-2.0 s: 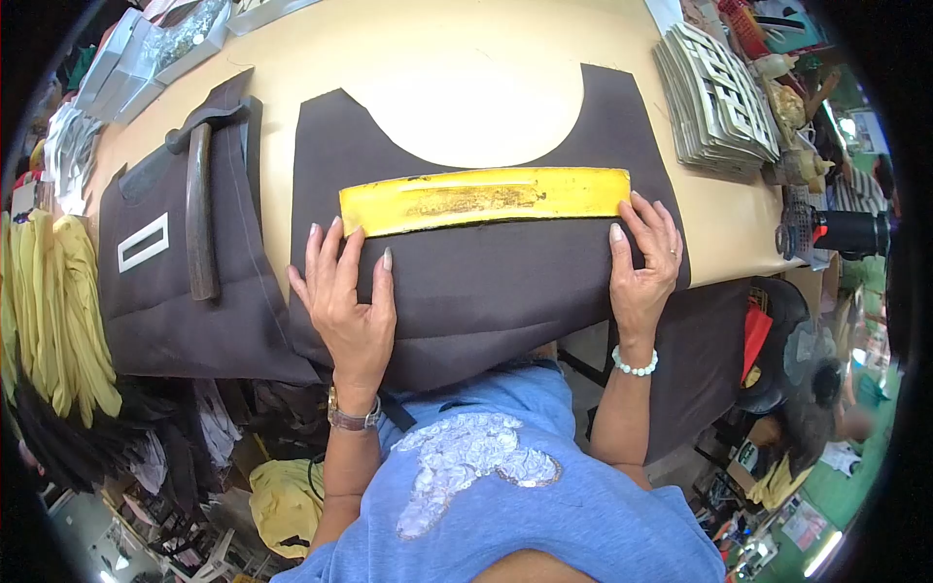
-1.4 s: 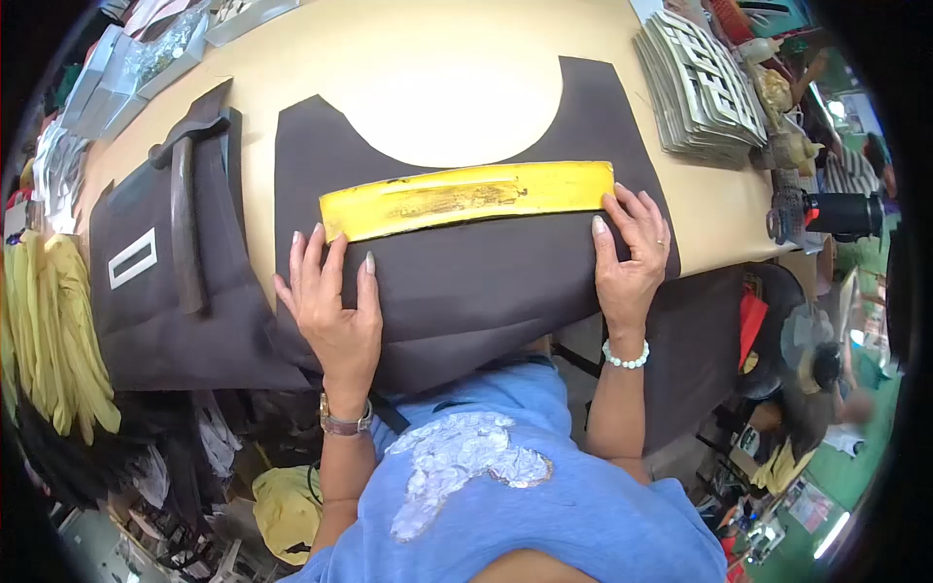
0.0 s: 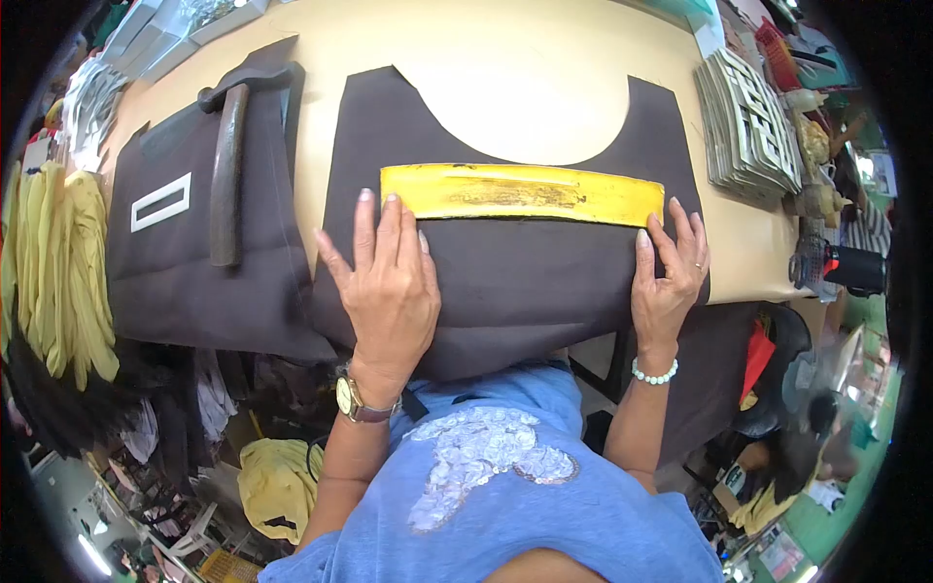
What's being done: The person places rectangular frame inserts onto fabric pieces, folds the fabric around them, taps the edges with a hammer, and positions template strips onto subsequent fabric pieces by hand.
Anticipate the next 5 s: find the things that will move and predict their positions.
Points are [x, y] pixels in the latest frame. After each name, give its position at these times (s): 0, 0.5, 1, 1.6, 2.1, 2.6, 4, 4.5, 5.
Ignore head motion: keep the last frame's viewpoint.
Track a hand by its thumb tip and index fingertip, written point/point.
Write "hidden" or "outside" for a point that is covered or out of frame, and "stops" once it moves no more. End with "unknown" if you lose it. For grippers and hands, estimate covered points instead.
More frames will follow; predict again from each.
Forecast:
yellow template strip: [522, 192] [534, 191] [558, 192] [555, 192] [540, 192] [528, 189] [550, 191] [530, 194] [537, 193]
white rectangular frame insert: hidden hidden hidden [807, 102] [559, 245] [532, 245] [527, 244] [530, 239] [534, 236]
left hand: [421, 246]/[402, 213] [464, 246]/[455, 199] [484, 242]/[487, 194] [492, 239]/[492, 193] [423, 200]/[436, 163] [431, 237]/[433, 160] [430, 238]/[441, 160] [422, 280]/[451, 250] [419, 276]/[452, 246]
right hand: [644, 236]/[652, 217] [608, 245]/[641, 215] [800, 178]/[805, 177] [822, 173]/[827, 165] [648, 253]/[666, 210] [616, 245]/[637, 209] [615, 245]/[644, 218] [600, 255]/[635, 216] [435, 339]/[499, 224]

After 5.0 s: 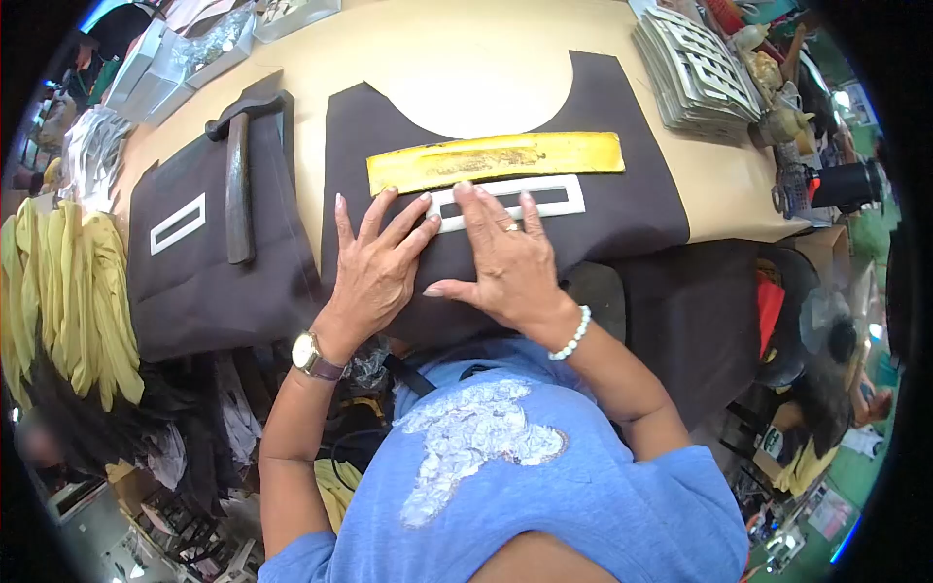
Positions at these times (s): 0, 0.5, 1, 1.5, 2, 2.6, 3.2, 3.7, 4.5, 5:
yellow template strip: [494, 157] [494, 157] [494, 157] [466, 121] [432, 43] stops
dark fabric piece: [503, 248] [503, 248] [503, 248] [503, 248] [501, 248] [136, 413] [241, 289] [238, 254] [230, 264] [227, 258]
white rectangular frame insert: [507, 201] [503, 201] [501, 201] [480, 178] [494, 208] hidden [176, 243] [182, 224] [182, 225] [191, 221]
left hand: [409, 248]/[433, 216] [418, 248]/[438, 222] [406, 253]/[434, 224] [377, 215]/[357, 177] [390, 239]/[382, 204] unknown
right hand: [428, 297]/[468, 187] [534, 222]/[569, 178] [560, 240]/[563, 210] [503, 139]/[496, 111] [640, 178]/[653, 167] [63, 235]/[41, 226] [255, 206]/[237, 166] [240, 174]/[238, 136] [249, 160]/[249, 123] [246, 162]/[251, 127]

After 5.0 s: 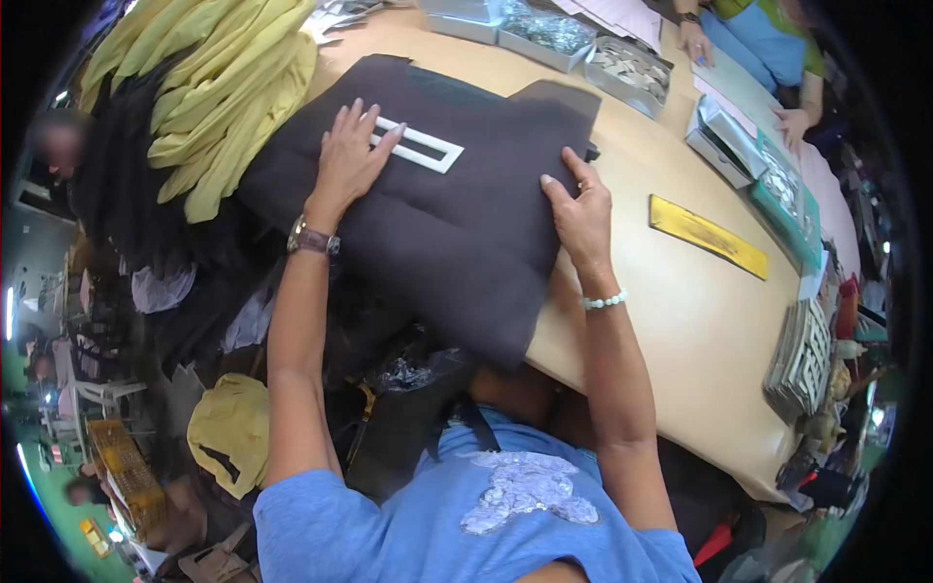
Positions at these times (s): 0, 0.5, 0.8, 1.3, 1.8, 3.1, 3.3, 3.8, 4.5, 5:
dark fabric piece: [426, 211] [438, 219] [443, 220] [427, 225] hidden hidden [430, 206] [439, 208] stops
hammer: [592, 152] [592, 152] [592, 152] [554, 138] [618, 174] [630, 249] stops
left hand: [400, 135]/[372, 107] [442, 119]/[408, 86] unknown
right hand: [547, 177]/[565, 152] [552, 173]/[571, 149] [578, 175]/[600, 146] [532, 153]/[592, 111] [618, 160]/[673, 125] [592, 93]/[613, 67] [591, 164]/[601, 143] [568, 142]/[574, 128] [557, 132]/[571, 106] [611, 232]/[653, 200]

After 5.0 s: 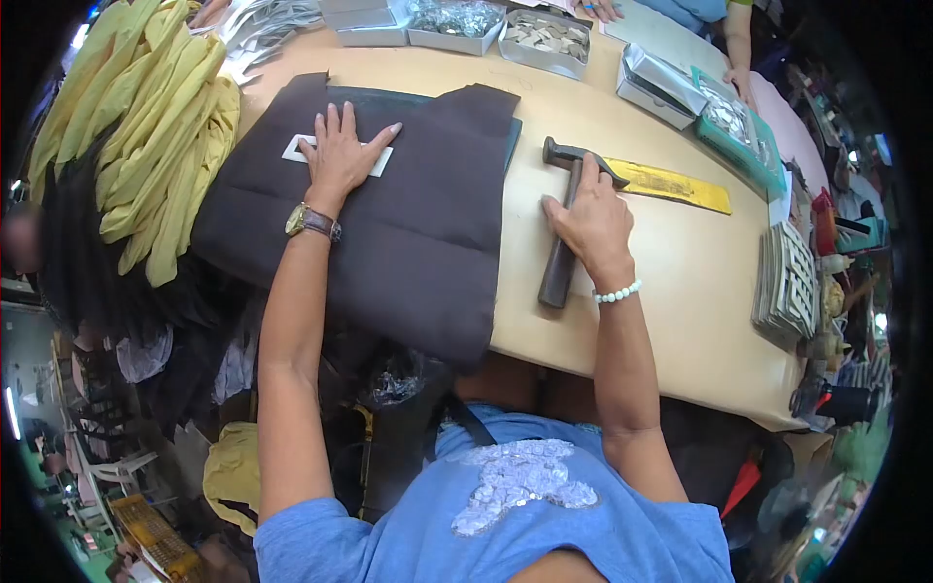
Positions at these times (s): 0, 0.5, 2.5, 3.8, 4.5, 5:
dark fabric piece: hidden hidden [744, 325] [631, 310] [629, 336] [611, 340]
hammer: [570, 216] [470, 173] [441, 180] stops
left hand: [396, 132]/[343, 105] [395, 133]/[342, 104] [693, 383]/[705, 351] [623, 378]/[632, 317] [634, 395]/[648, 327] [647, 383]/[643, 348]
right hand: [553, 202]/[589, 159] [458, 140]/[481, 92] [771, 369]/[768, 351] [706, 285]/[732, 259] [708, 305]/[737, 285] [674, 200]/[689, 187]

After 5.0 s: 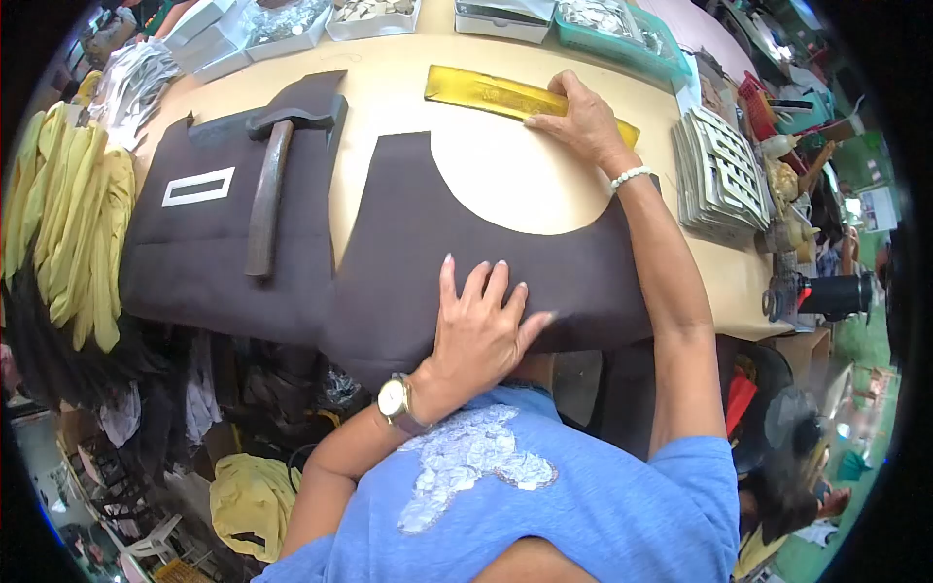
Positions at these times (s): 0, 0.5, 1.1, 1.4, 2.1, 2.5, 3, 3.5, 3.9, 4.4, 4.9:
yellow template strip: [528, 101] [533, 257] [543, 194] [548, 196] [548, 194] [536, 201] [534, 200] [538, 202] [532, 200] stops
dark fabric piece: [488, 284] [493, 307] [506, 272] [511, 277] [515, 291] stops
left hand: [538, 324]/[522, 284] [537, 322]/[524, 292] [466, 226]/[418, 163] [467, 237]/[423, 166] [459, 243]/[438, 185] [434, 237]/[427, 207] [429, 234]/[426, 205] stops
right hand: [530, 114]/[550, 95] [620, 240]/[625, 225] [629, 177]/[641, 154] [654, 218]/[669, 206] [643, 247]/[665, 228] [636, 248]/[640, 230] stops

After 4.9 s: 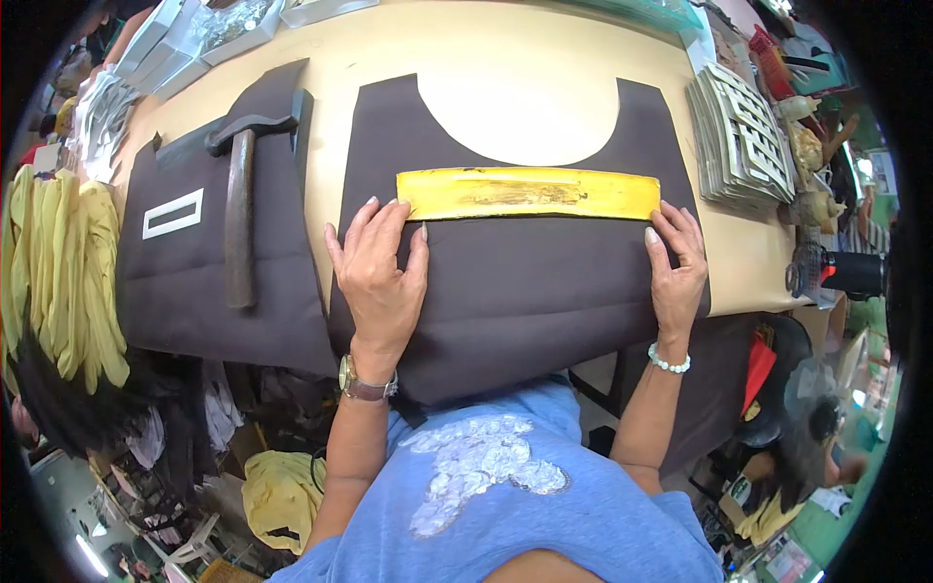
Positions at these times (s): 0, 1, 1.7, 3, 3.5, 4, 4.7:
white rectangular frame insert: hidden hidden hidden hidden [777, 146] [800, 134] [541, 246]
left hand: [415, 235]/[407, 205] [417, 235]/[413, 212] [417, 235]/[411, 215] [504, 244]/[496, 196] [505, 244]/[496, 197] [497, 236]/[494, 201] [451, 237]/[440, 147]
right hand: [649, 233]/[655, 212] [647, 234]/[655, 215] [645, 235]/[654, 213] [776, 183]/[777, 176] [787, 174]/[794, 177] [817, 182]/[822, 162] [617, 243]/[636, 204]

